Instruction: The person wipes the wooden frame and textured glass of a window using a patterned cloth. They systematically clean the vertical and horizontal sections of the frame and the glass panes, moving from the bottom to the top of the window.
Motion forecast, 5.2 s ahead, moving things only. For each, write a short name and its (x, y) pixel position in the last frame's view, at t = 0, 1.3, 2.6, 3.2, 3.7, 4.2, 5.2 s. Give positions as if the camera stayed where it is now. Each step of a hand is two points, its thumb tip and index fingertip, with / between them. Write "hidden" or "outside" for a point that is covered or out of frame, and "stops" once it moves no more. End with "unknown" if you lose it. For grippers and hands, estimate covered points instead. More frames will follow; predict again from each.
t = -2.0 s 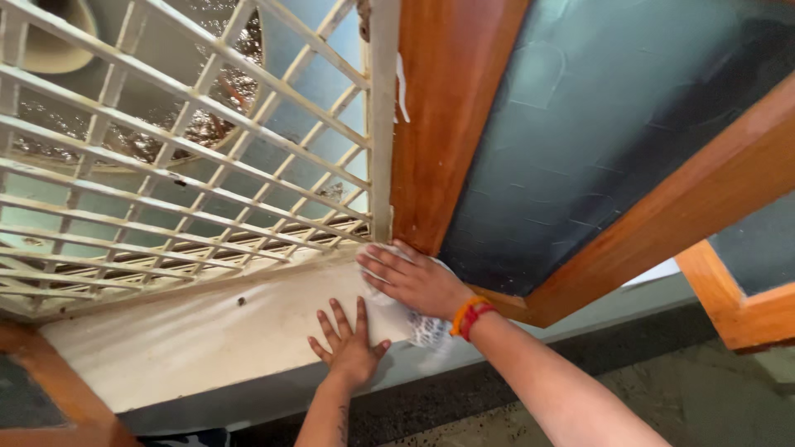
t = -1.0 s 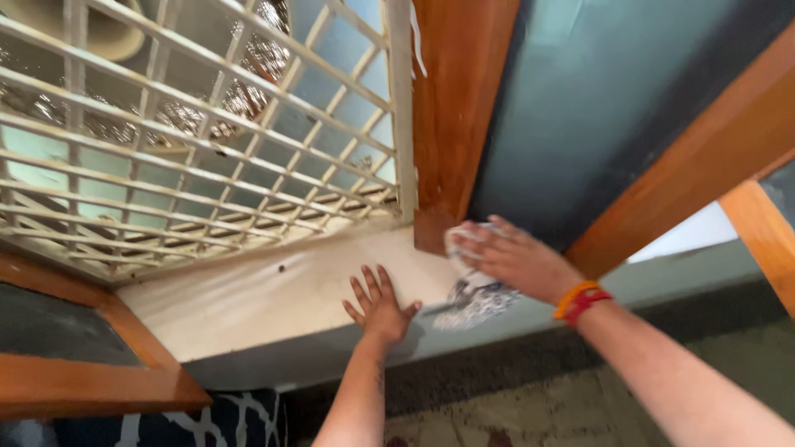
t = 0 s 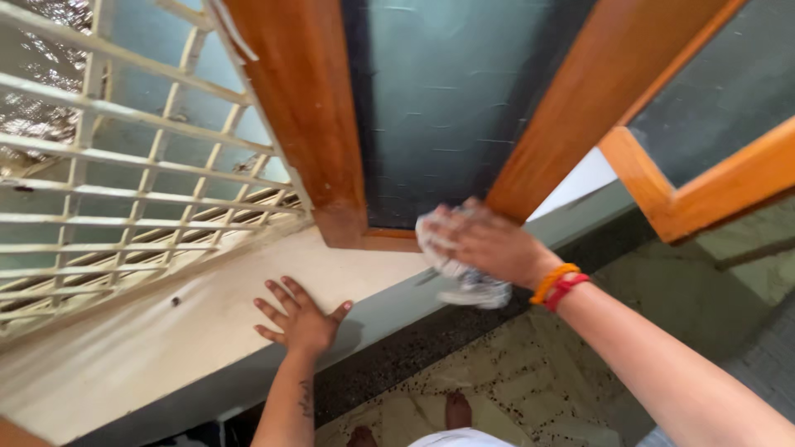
patterned white cloth: (460, 261) (422, 294) (412, 191) (352, 8) hidden hidden hidden
wooden window shutter with textured glass: (447, 62) (447, 62) (447, 62) (447, 62) outside hidden outside
right hand: (455, 245)/(419, 235) (408, 266)/(371, 261) (412, 161)/(366, 129) outside unknown

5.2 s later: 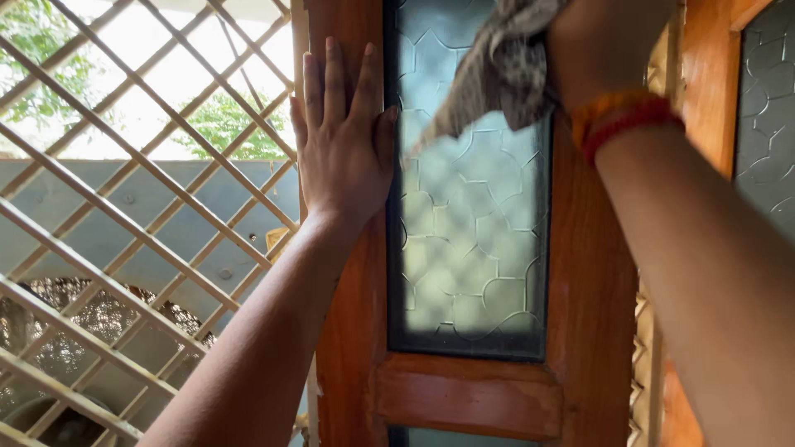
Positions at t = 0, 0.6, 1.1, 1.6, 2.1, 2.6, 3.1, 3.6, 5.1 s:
patterned white cloth: (503, 68) (551, 271) (556, 430) (578, 302) (580, 326) (590, 441) outside outside outside
wooden window shutter with textured glass: (470, 335) (468, 357) (470, 378) (462, 373) (459, 379) (468, 371) (468, 376) (458, 394) (467, 374)
left hand: (388, 109)/(368, 46) (478, 287)/(504, 213) (536, 316)/(520, 236) (489, 310)/(523, 238) (498, 325)/(521, 251) (499, 445)/(518, 389) outside/(524, 418) outside outside
right hand: (561, 29)/outside (545, 260)/(592, 193) (561, 427)/(597, 373) (554, 275)/(653, 235) (558, 304)/(643, 260) (558, 424)/(648, 404) outside/(653, 436) outside outside

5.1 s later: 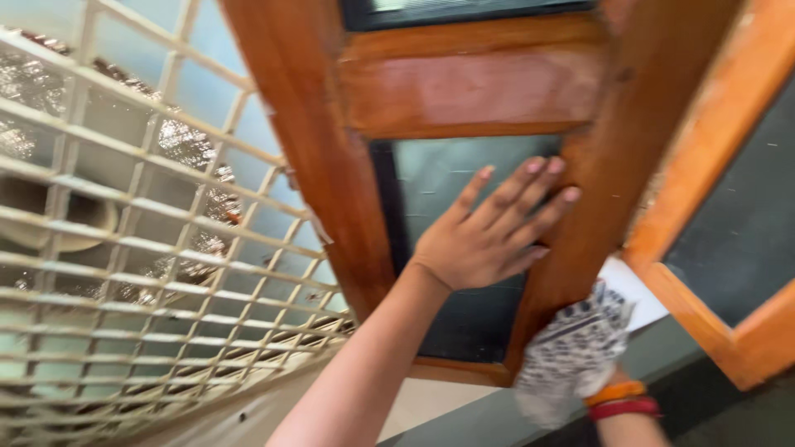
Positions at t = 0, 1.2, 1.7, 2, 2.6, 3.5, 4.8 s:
patterned white cloth: (574, 348) (581, 277) (593, 310) (561, 306) (546, 397) (591, 313) (444, 280)
wooden window shutter with textured glass: (472, 93) (458, 93) (460, 92) (465, 87) (457, 94) (451, 89) (478, 92)
left hand: (546, 242)/(571, 185) (537, 241)/(564, 189) (541, 244)/(568, 193) (541, 241)/(560, 183) (543, 241)/(539, 180) (521, 239)/(520, 188) (427, 254)/(394, 196)
right hand: (590, 175)/(637, 166) (645, 192)/(652, 190) (624, 207)/(614, 204) (630, 173)/(602, 171) (574, 318)/(546, 330) (640, 178)/(623, 220) (497, 309)/(490, 288)

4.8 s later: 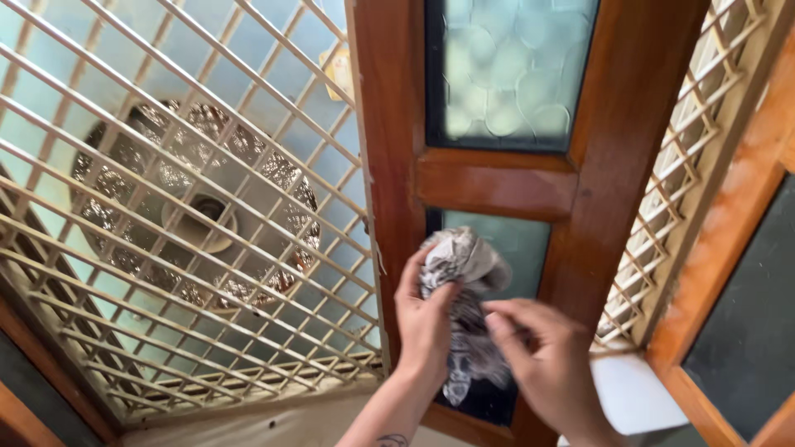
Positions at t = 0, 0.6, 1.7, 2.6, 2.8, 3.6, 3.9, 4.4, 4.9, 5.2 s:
patterned white cloth: (462, 298) (405, 145) (410, 146) (501, 173) (465, 162) (374, 148) (427, 224) (440, 161) (467, 282) (436, 256)
wooden window shutter with textured glass: (497, 186) (502, 188) (507, 186) (495, 174) (501, 172) (496, 190) (493, 189) (496, 185) (474, 187) (471, 187)
left hand: (454, 277)/(439, 239) (460, 144)/(442, 111) (466, 147)/(465, 130) (580, 195)/(586, 188) (540, 176)/(560, 169) (392, 140)/(374, 120) (439, 231)/(436, 223) (442, 155)/(434, 153) (474, 284)/(472, 284) (445, 264)/(439, 260)
right hand: (494, 319)/(492, 308) (612, 120)/(631, 135) (620, 139)/(630, 149) (619, 127)/(626, 145) (619, 125)/(628, 139) (617, 128)/(626, 150) (619, 127)/(628, 148) (585, 189)/(638, 174) (532, 297)/(605, 277) (527, 324)/(584, 309)

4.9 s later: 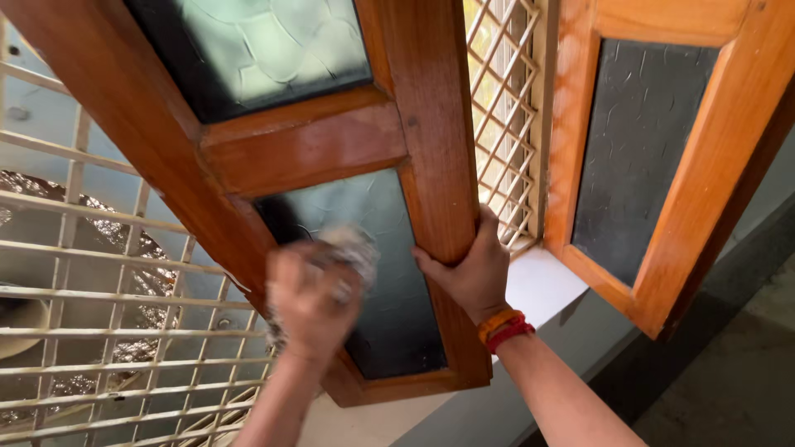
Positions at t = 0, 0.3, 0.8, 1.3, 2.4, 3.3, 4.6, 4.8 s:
patterned white cloth: (333, 267) (290, 250) (276, 297) (344, 370) (394, 334) (373, 340) (356, 379) (342, 299)
wooden window shutter with textured glass: (311, 149) (313, 148) (317, 143) (329, 142) (329, 142) (341, 181) (347, 150) (344, 153)
left hand: (344, 265)/(337, 268) (305, 254)/(293, 253) (266, 296)/(248, 288) (346, 364)/(339, 361) (422, 342)/(427, 332) (393, 345)/(397, 337) (371, 378)/(370, 374) (343, 309)/(334, 313)
right hand: (415, 249)/(476, 200) (423, 275)/(472, 237) (424, 276)/(472, 241) (423, 278)/(472, 245) (425, 276)/(473, 243) (425, 277)/(473, 248) (428, 279)/(476, 247) (429, 283)/(472, 247)

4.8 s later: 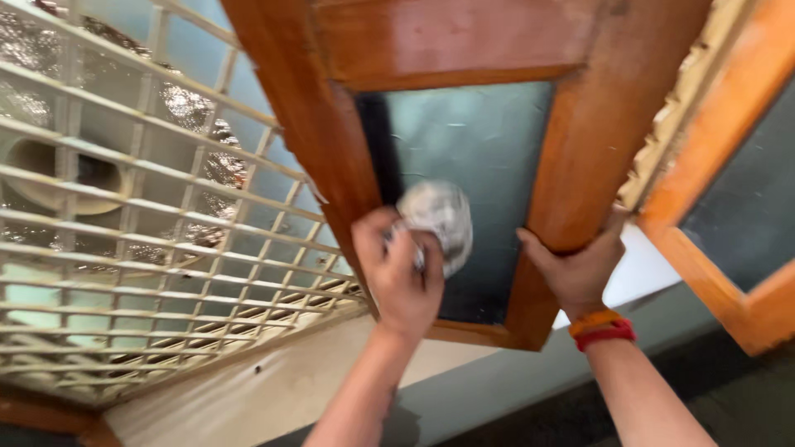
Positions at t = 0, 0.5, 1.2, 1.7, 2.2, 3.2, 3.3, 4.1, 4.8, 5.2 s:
patterned white cloth: (430, 230) (483, 272) (450, 278) (405, 202) hidden outside hidden hidden hidden outside
wooden window shutter with textured glass: (460, 56) (433, 44) (428, 34) (454, 38) outside outside outside outside outside outside
left hand: (427, 241)/(419, 244) (490, 277)/(487, 273) (466, 282)/(469, 277) (397, 195)/(381, 179) unknown
right hand: (522, 233)/(588, 203) (520, 231)/(585, 205) (520, 229)/(584, 205) (537, 188)/(623, 147) unknown

